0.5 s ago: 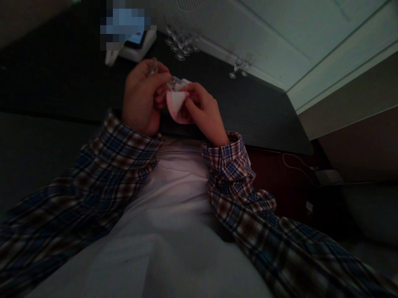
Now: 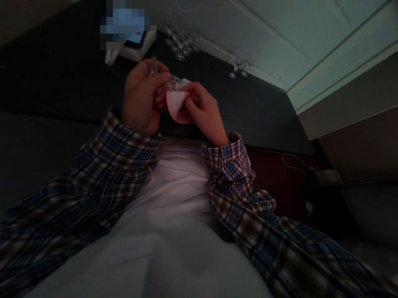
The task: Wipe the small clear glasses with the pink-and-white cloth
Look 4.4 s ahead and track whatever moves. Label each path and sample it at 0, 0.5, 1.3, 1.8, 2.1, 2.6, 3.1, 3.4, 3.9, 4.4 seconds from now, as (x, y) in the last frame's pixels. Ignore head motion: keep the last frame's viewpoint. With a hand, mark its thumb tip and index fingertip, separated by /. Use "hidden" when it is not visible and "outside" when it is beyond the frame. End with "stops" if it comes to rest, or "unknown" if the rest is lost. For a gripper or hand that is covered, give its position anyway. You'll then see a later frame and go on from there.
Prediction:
pink-and-white cloth: (178, 102) (177, 102) (178, 102) (178, 102) (178, 102) (179, 101) (182, 101) (184, 98) (184, 94) (191, 86)
small clear stemmed glass: (169, 79) (169, 79) (169, 81) (169, 81) (169, 81) (172, 81) (174, 82) (177, 79) stops
left hand: (171, 79)/(168, 73) (172, 79)/(168, 74) (171, 80)/(167, 73) (170, 80)/(166, 74) (171, 81)/(168, 75) (175, 82)/(171, 76) (176, 83)/(172, 76) (180, 83)/(174, 78) (178, 82)/(170, 79) (179, 83)/(175, 83)
right hand: (184, 96)/(179, 94) (184, 94)/(179, 94) (184, 95)/(180, 94) (181, 94)/(179, 94) (180, 93)/(178, 96) (185, 93)/(181, 93) (186, 93)/(184, 94) (191, 93)/(188, 94) (189, 93)/(186, 87) (194, 88)/(191, 88)

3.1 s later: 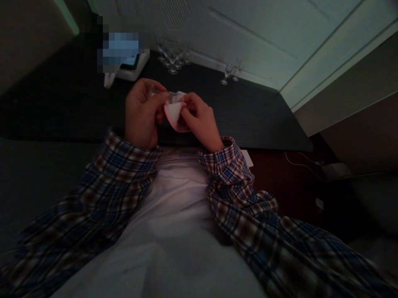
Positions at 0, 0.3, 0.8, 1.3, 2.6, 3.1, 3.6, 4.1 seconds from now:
pink-and-white cloth: (176, 113) (178, 109) (177, 106) (183, 99) (198, 74) (198, 79) stops
small clear stemmed glass: (167, 97) (169, 94) (169, 94) (170, 93) (185, 86) (190, 89) (187, 87) (186, 88)
left hand: (169, 97)/(164, 92) (172, 97)/(166, 93) (170, 97)/(163, 94) (171, 98)/(168, 98) (189, 92)/(189, 96) (192, 96)/(194, 99) (190, 93)/(187, 99) (190, 95)/(189, 99)
right hand: (179, 105)/(177, 106) (184, 104)/(181, 105) (182, 104)/(179, 99) (186, 100)/(184, 100) (194, 83)/(195, 79) (199, 88)/(197, 87) (199, 81)/(197, 82) (195, 84)/(191, 86)

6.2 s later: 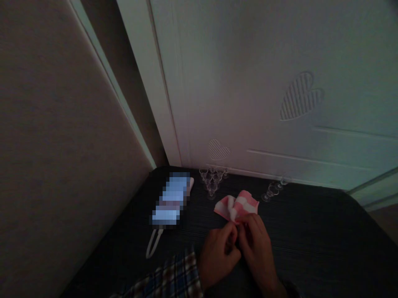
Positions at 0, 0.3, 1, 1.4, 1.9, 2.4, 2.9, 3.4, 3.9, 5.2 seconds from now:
pink-and-white cloth: (236, 206) (236, 204) (238, 214) (239, 212) (239, 215) (240, 214) (238, 212) (237, 210) (236, 209) (240, 211)
small clear stemmed glass: (235, 228) (235, 228) (227, 225) (231, 228) (229, 231) (223, 228) (225, 231) (228, 232) (227, 229) (229, 228)
left hand: (232, 250)/(236, 245) (232, 243)/(232, 239) (225, 234)/(229, 225) (224, 243)/(227, 238) (225, 242)/(229, 240) (227, 232)/(226, 221) (225, 240)/(230, 227) (227, 236)/(232, 224) (227, 236)/(231, 223) (233, 234)/(232, 226)
right hand: (241, 227)/(236, 227) (243, 222)/(240, 220) (245, 223)/(238, 222) (240, 222)/(234, 224) (239, 225)/(233, 228) (235, 229)/(231, 215) (229, 234)/(221, 223) (230, 232)/(222, 226) (230, 229)/(223, 224) (238, 227)/(239, 230)

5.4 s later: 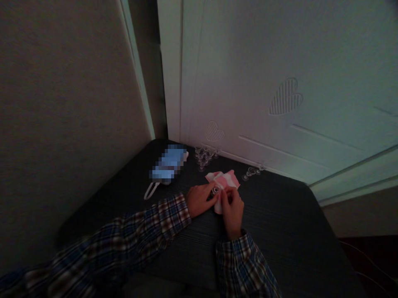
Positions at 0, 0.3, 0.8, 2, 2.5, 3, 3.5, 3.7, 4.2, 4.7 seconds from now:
pink-and-white cloth: (223, 182) (224, 183) (221, 179) (201, 183) (195, 186) stops
small clear stemmed glass: (215, 190) (219, 190) (222, 192) (207, 193) (202, 195) stops
left hand: (218, 195)/(217, 191) (221, 195)/(219, 191) (220, 197)/(221, 194) (205, 198)/(210, 188) (199, 200)/(206, 188) (196, 199)/(201, 192) (197, 201)/(201, 193) (196, 200)/(200, 192) (197, 199)/(202, 181) (197, 199)/(203, 182)
right hand: (224, 191)/(223, 193) (227, 192)/(227, 194) (231, 186)/(231, 188) (209, 193)/(211, 191) (203, 196)/(206, 193) (201, 197)/(203, 193) (201, 197)/(201, 192) (201, 197)/(201, 194) (198, 197)/(200, 195) (197, 197)/(199, 196)

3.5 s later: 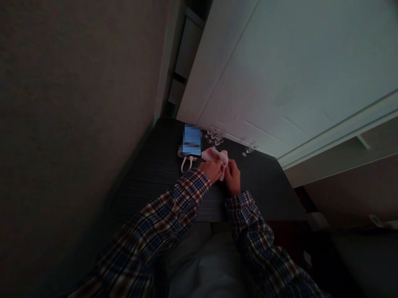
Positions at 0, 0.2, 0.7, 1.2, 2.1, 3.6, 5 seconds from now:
left hand: (222, 169)/(220, 165) (222, 168)/(219, 164) (223, 167)/(223, 155) stops

